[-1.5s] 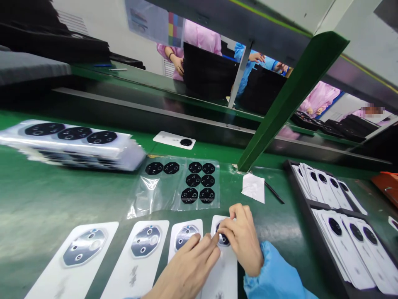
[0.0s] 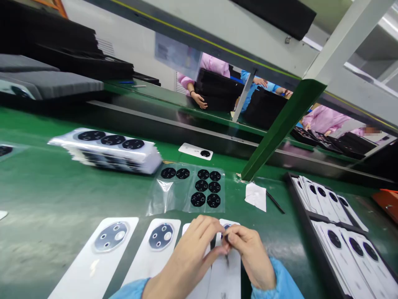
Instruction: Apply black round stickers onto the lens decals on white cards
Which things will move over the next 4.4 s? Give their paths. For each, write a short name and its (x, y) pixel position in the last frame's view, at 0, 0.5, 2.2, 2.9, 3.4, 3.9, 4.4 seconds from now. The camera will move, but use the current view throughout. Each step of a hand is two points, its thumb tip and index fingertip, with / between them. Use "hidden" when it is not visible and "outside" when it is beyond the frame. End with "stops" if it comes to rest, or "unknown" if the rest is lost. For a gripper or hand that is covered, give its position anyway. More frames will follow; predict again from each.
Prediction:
small black sticker piece: (226, 237) hidden (217, 245) (205, 235) (194, 248) (193, 246) (196, 246)
left hand: (222, 242)/(224, 239) (187, 258)/(199, 256) unknown
right hand: (227, 233)/(222, 241) (232, 248)/(193, 247) (218, 245)/(218, 250) (204, 237)/(205, 235) (201, 239)/(193, 250) (203, 238)/(193, 249) (204, 238)/(195, 248)

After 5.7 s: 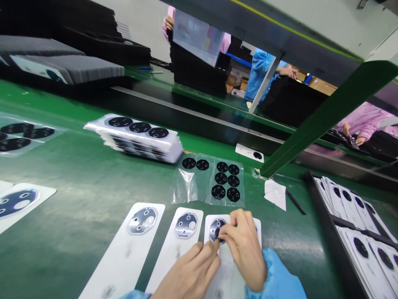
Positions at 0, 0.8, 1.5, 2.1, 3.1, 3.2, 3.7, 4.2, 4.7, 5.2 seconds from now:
small black sticker piece: (220, 237) (234, 218) (233, 216) (214, 230) (213, 231) (212, 231) (213, 232) (212, 232) (226, 218) (204, 224)
left hand: (209, 263)/(215, 258) (211, 262)/(215, 259) (204, 252)/(210, 249) (201, 256)/(211, 250) (200, 258)/(211, 251) (199, 258)/(210, 251) (202, 258)/(210, 253) (206, 255)/(210, 251) (194, 271)/(198, 268) (166, 260)/(178, 255)
right hand: (227, 230)/(221, 240) (232, 218)/(233, 218) (236, 213)/(233, 222) (220, 226)/(216, 233) (221, 221)/(215, 230) (220, 222)/(214, 233) (221, 223)/(215, 234) (220, 223)/(214, 235) (231, 215)/(224, 218) (205, 222)/(203, 230)

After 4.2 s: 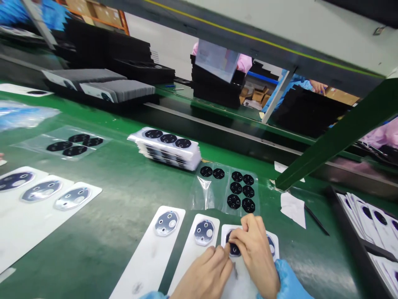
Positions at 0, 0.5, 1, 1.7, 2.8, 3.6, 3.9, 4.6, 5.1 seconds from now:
small black sticker piece: (229, 241) (244, 228) (223, 231) (206, 232) (200, 236) (203, 237) (203, 238) (201, 238) (207, 228)
left hand: (224, 264)/(227, 260) (215, 278)/(217, 276) (189, 263)/(198, 260) (188, 265)/(198, 259) (187, 266)/(199, 260) (188, 265)/(199, 260) (190, 265)/(199, 260) (188, 265)/(197, 261) (184, 251)/(191, 251)
right hand: (236, 232)/(231, 244) (249, 225)/(242, 228) (224, 229)/(222, 238) (210, 233)/(207, 237) (208, 230)/(200, 240) (209, 229)/(201, 240) (209, 230)/(202, 241) (210, 229)/(205, 240) (213, 222)/(209, 231)

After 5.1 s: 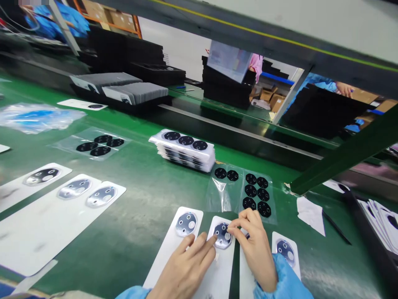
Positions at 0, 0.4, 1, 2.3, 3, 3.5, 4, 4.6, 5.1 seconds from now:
small black sticker piece: (227, 231) (220, 231) (217, 231) (216, 231) (221, 233) (212, 256) (205, 256) (217, 248) (199, 248)
left hand: (208, 253)/(212, 253) (209, 257)/(215, 252) (208, 256)/(214, 252) (208, 255)/(214, 252) (216, 253)/(217, 244) (200, 251)/(210, 253) (204, 260)/(203, 252) (158, 291)/(167, 268) (158, 261)/(176, 255)
right hand: (233, 225)/(230, 235) (228, 225)/(222, 235) (225, 225)/(219, 234) (224, 224)/(219, 234) (221, 231)/(223, 240) (213, 258)/(197, 259) (212, 272)/(206, 253) (220, 246)/(217, 245) (194, 245)/(202, 250)

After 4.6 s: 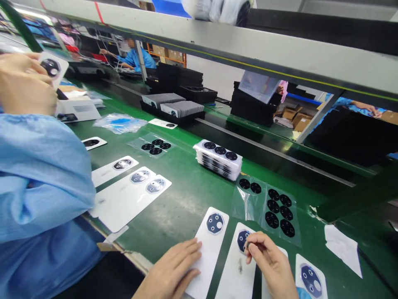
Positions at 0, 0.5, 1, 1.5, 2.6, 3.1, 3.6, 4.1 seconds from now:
small black sticker piece: (247, 246) (230, 243) (225, 232) (215, 226) (214, 224) (214, 224) (217, 219) (209, 221)
left hand: (198, 269)/(203, 253) (201, 243)/(209, 245) (202, 243)/(210, 241) (203, 244)/(210, 243) (204, 241)/(210, 243) (204, 241)/(209, 245) (201, 232)/(208, 233) (200, 230)/(207, 232)
right hand: (251, 243)/(246, 244) (227, 238)/(232, 246) (224, 230)/(222, 235) (220, 223)/(217, 228) (221, 221)/(214, 227) (221, 219)/(216, 225) (222, 216)/(218, 222) (217, 217)/(209, 224)

